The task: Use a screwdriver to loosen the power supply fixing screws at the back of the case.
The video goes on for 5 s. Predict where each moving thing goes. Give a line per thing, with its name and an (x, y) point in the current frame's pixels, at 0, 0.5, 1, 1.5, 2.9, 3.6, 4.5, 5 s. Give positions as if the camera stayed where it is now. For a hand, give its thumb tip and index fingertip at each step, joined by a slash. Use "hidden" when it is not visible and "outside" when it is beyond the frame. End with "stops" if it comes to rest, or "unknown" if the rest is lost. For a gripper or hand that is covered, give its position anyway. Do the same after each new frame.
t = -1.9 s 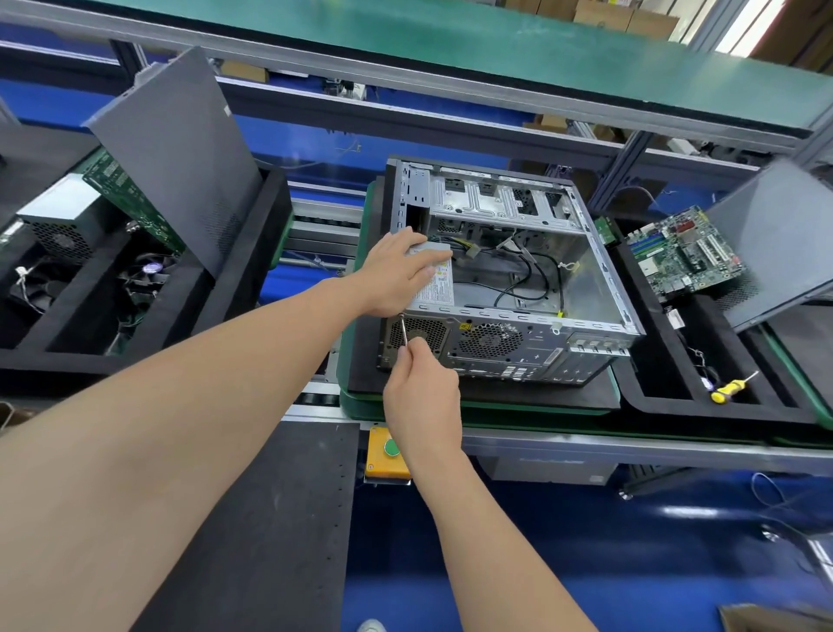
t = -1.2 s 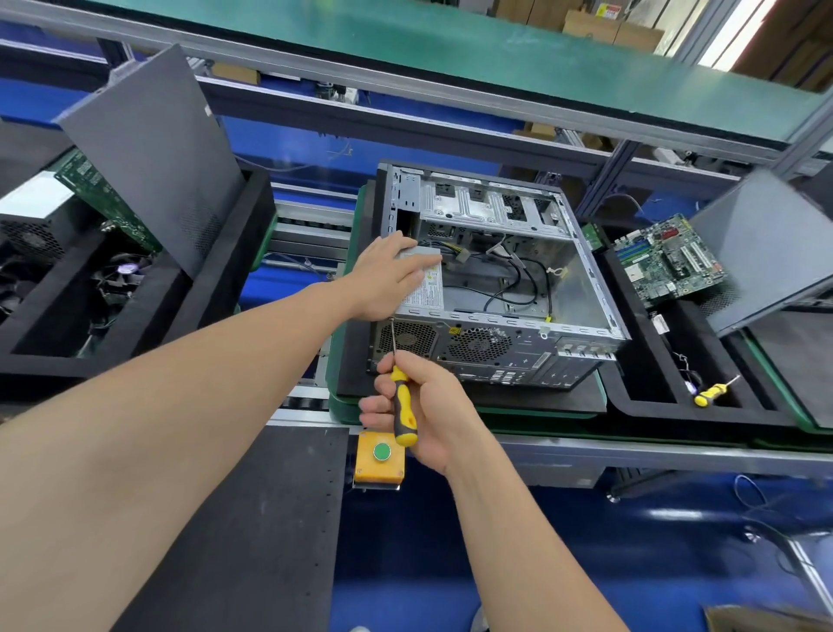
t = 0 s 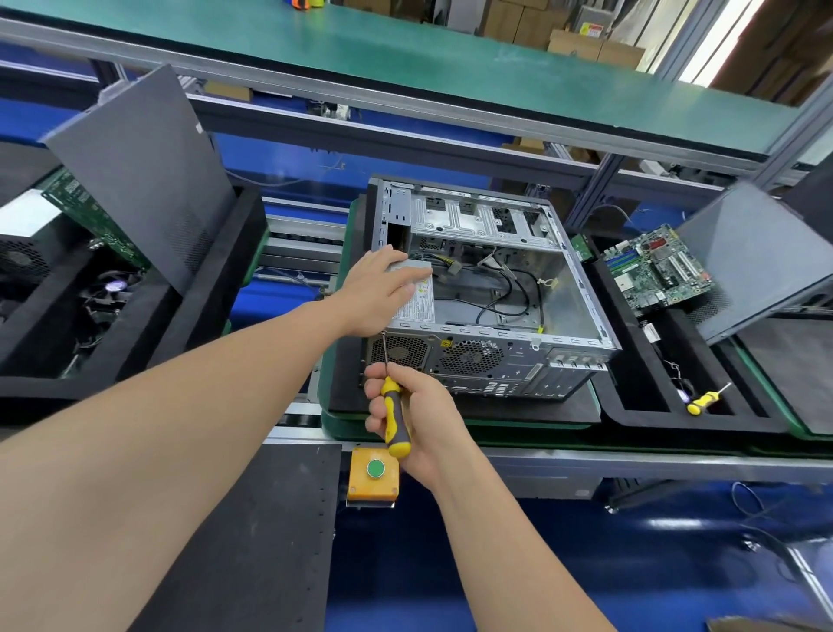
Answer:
yellow and gray screwdriver: (393, 410) (398, 440) (385, 349) (402, 415) (395, 414) (386, 434) (399, 418) (384, 360)
right hand: (383, 371)/(367, 375) (384, 358)/(373, 365) (389, 361)/(389, 381) (384, 366)/(365, 371) (385, 369)/(375, 380) (386, 367)/(381, 379) (382, 368)/(365, 355) (390, 373)/(368, 380)

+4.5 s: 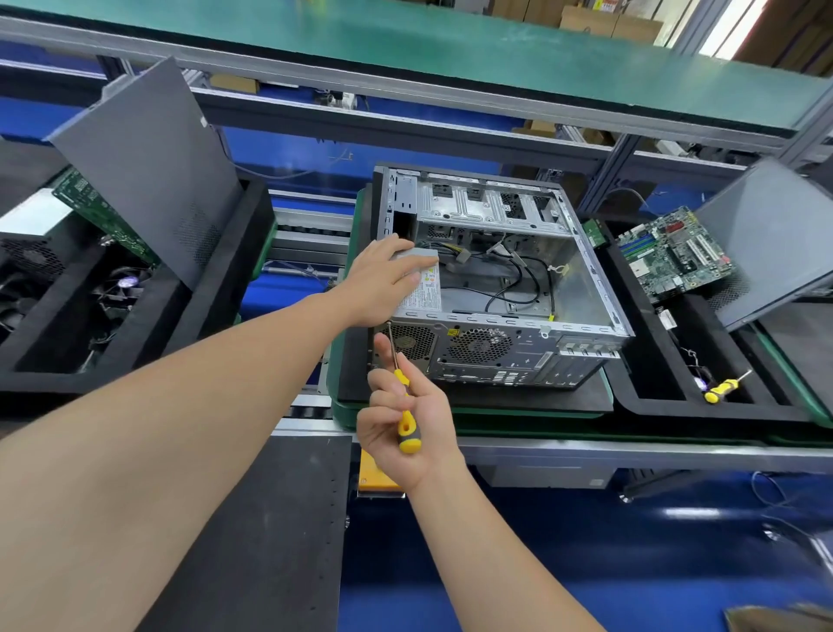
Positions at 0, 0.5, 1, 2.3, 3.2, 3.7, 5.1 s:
yellow and gray screwdriver: (406, 410) (391, 352) (393, 352) (393, 348) (412, 401) (394, 411) (394, 353)
left hand: (413, 270)/(434, 257) (413, 270)/(434, 256) (413, 269)/(433, 257) (380, 268)/(399, 244) (395, 327)/(407, 339) (395, 334)/(404, 336) (397, 332)/(404, 333)
right hand: (388, 359)/(370, 348) (396, 365)/(374, 372) (401, 369)/(380, 385) (394, 353)/(401, 367) (394, 361)/(383, 369) (390, 379)/(370, 389) (403, 361)/(390, 366)

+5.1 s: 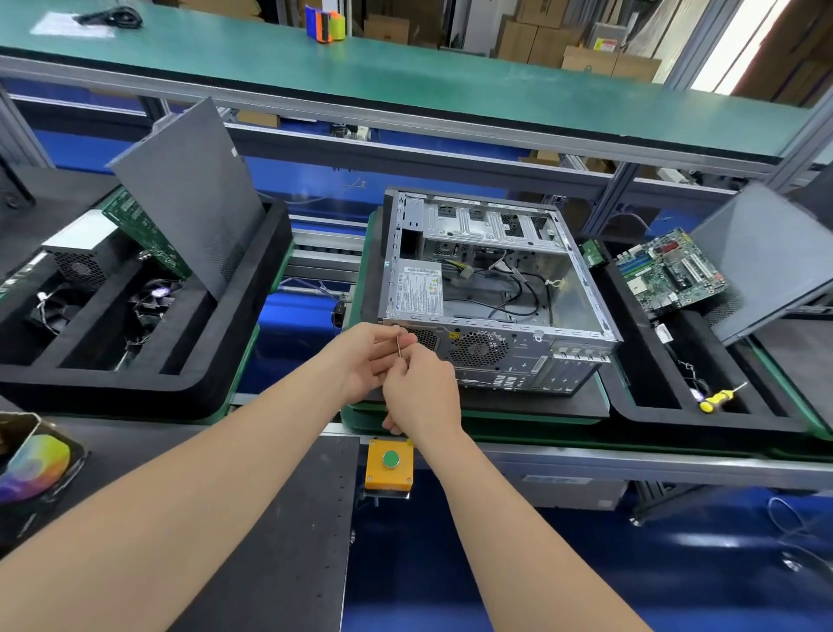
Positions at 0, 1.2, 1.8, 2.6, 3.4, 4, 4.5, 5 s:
yellow and gray screwdriver: (400, 352) (412, 399) (399, 360) (423, 363) (694, 340) (706, 352) (693, 345) (596, 313)
small silver screw: (396, 328) (397, 329) (397, 327) (427, 324) hidden hidden hidden hidden
left hand: (403, 334)/(410, 335) (399, 334)/(411, 339) (399, 331)/(410, 336) (427, 326)/(435, 326) (657, 315)/(664, 336) (649, 376)/(646, 378) (676, 306)/(681, 305) (548, 272)/(562, 267)
right hand: (408, 359)/(396, 364) (397, 361)/(381, 356) (405, 368)/(393, 388) (418, 360)/(408, 377) (684, 331)/(672, 339) (701, 356)/(692, 366) (699, 325)/(684, 319) (596, 283)/(582, 278)

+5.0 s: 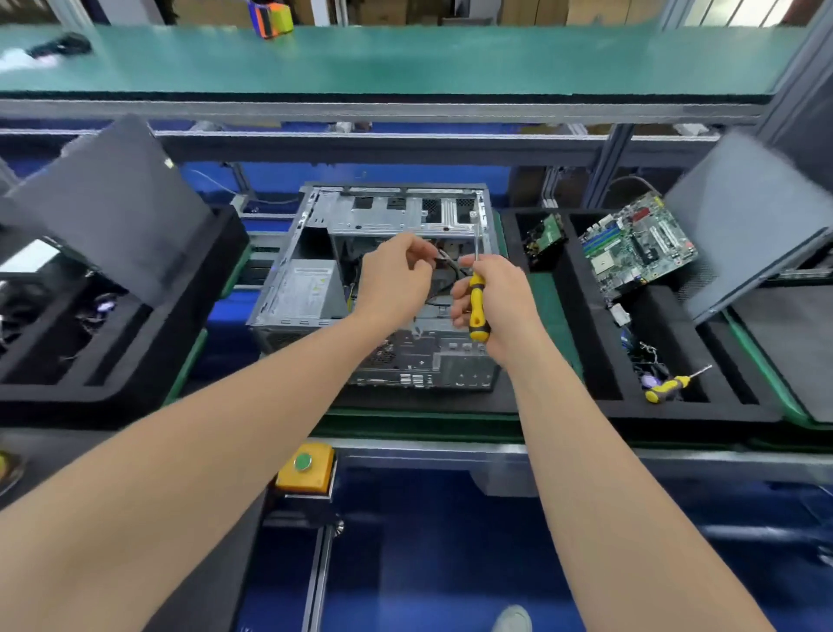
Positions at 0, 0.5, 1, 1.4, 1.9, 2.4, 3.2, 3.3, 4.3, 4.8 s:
yellow and gray screwdriver: (478, 302) (324, 389) (304, 447) (293, 444) (289, 447) (282, 444) (269, 447) (272, 448) (276, 396) (292, 401)
left hand: (417, 262)/(435, 255) (266, 308)/(262, 293) (280, 377)/(290, 381) (284, 387)/(288, 380) (286, 389)/(289, 381) (288, 385)/(291, 387) (283, 387)/(293, 385) (282, 389)/(292, 387) (286, 310)/(292, 292) (283, 311)/(290, 293)
right hand: (475, 269)/(460, 265) (318, 348)/(303, 356) (295, 415)/(286, 420) (286, 405)/(276, 412) (285, 408)/(273, 415) (281, 407)/(266, 412) (266, 426)/(263, 427) (269, 426)/(265, 428) (274, 421)/(263, 424) (298, 422)/(283, 422)

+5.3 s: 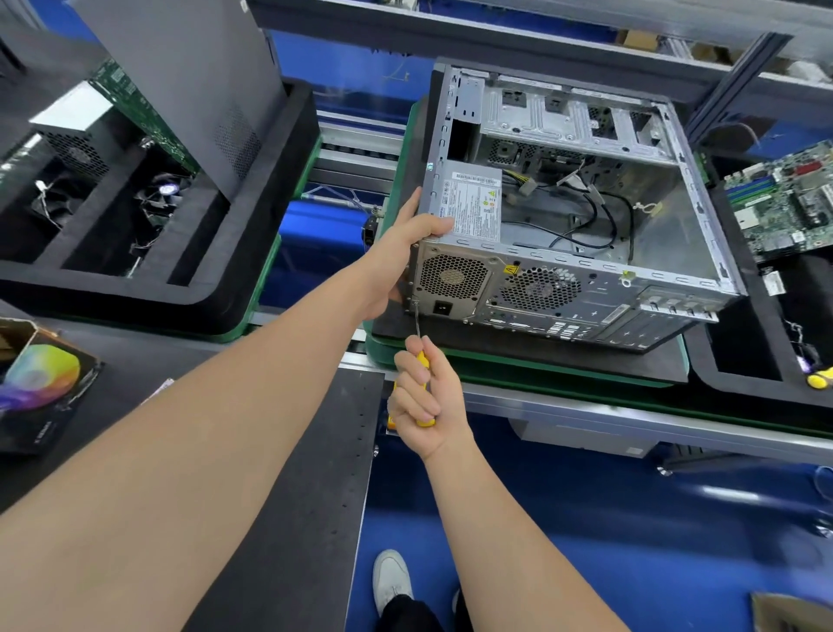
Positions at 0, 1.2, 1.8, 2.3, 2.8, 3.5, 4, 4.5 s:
yellow and gray screwdriver: (424, 381) (419, 366) (419, 332) (415, 387) (420, 374) (416, 336) (417, 378) (407, 386)
right hand: (413, 342)/(406, 348) (412, 343)/(400, 352) (420, 346)/(417, 364) (412, 365)/(393, 364) (410, 348)/(400, 349) (416, 348)/(397, 353) (416, 336)/(396, 340) (406, 342)/(392, 341)

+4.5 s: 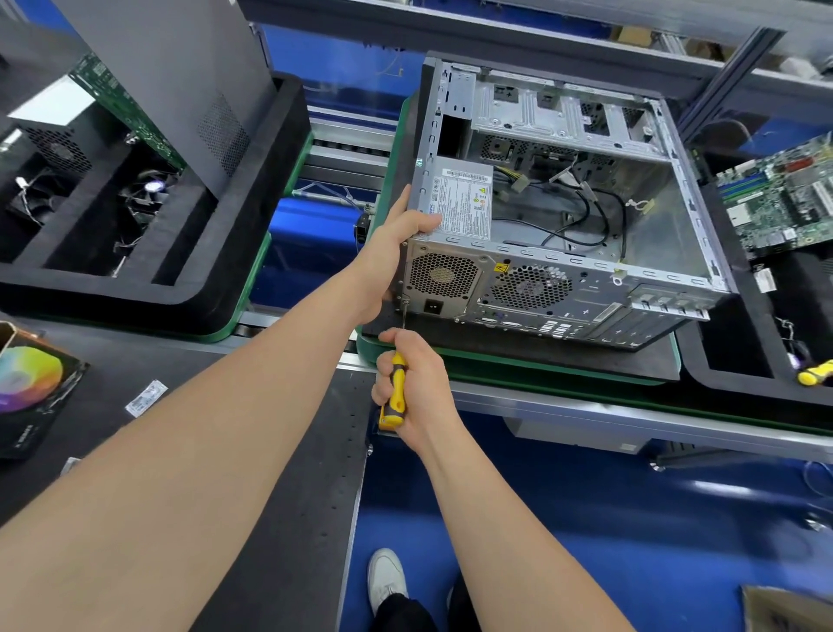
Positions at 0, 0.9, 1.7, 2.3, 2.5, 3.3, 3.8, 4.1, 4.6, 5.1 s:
yellow and gray screwdriver: (397, 386) (408, 384) (407, 322) (404, 378) (414, 383) (408, 331) (407, 329) (410, 389) (417, 376) (408, 326)
right hand: (395, 341)/(381, 341) (400, 338)/(387, 345) (413, 339)/(402, 350) (411, 351)/(387, 356) (403, 343)/(386, 349) (411, 342)/(397, 354) (417, 341)/(404, 362) (402, 356)/(386, 364) (405, 340)/(393, 345) (411, 340)/(410, 358)

